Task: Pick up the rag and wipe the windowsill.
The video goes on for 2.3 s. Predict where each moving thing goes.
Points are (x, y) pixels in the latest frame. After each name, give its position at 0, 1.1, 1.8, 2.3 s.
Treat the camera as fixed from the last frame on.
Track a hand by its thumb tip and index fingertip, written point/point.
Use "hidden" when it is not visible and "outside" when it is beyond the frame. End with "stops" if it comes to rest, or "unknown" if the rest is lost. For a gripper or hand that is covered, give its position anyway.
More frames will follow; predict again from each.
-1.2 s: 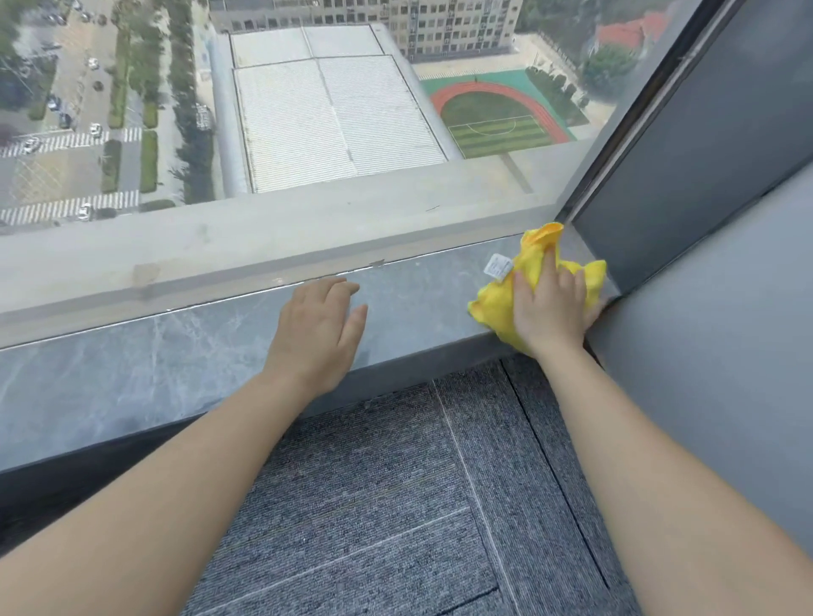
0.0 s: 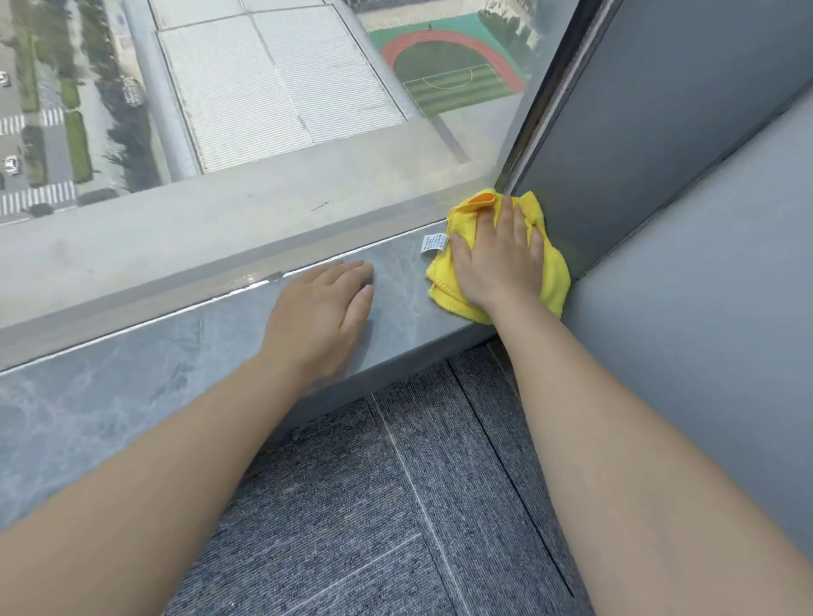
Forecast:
yellow rag: (495, 258) (386, 424) hidden hidden
left hand: (374, 285)/(373, 263) (177, 341)/(221, 343) unknown
right hand: (456, 232)/(488, 202) (436, 321)/(378, 363) unknown

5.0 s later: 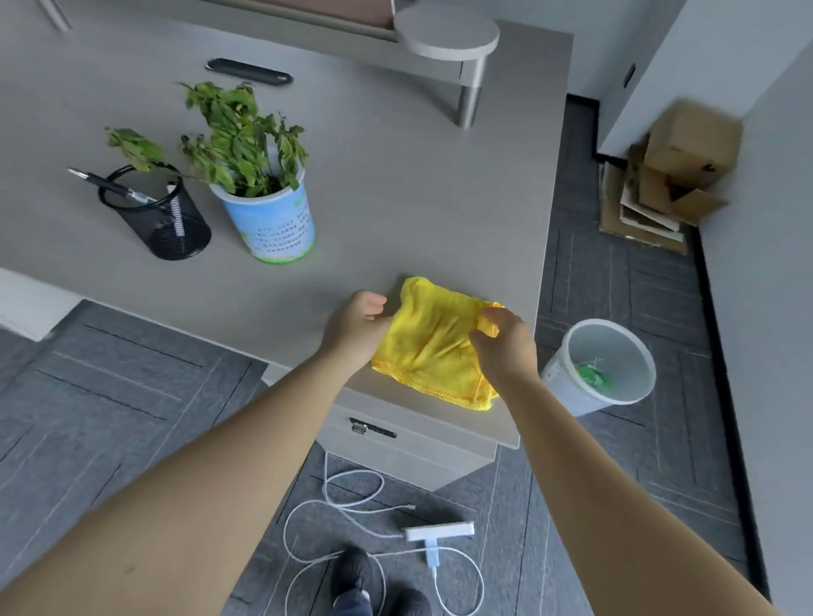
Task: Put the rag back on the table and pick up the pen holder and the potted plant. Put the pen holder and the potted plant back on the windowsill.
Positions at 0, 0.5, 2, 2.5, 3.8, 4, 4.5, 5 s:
black mesh pen holder: (158, 213) (158, 213) (249, 230) outside hidden hidden hidden outside
plant in blue pot: (263, 201) (263, 201) (375, 233) hidden hidden hidden hidden outside
left hand: (394, 320)/(385, 302) (195, 289)/(182, 279) (266, 251)/(270, 207) unknown
right hand: (473, 333)/(478, 309) (273, 292)/(322, 253) (324, 273)/(422, 243) unknown

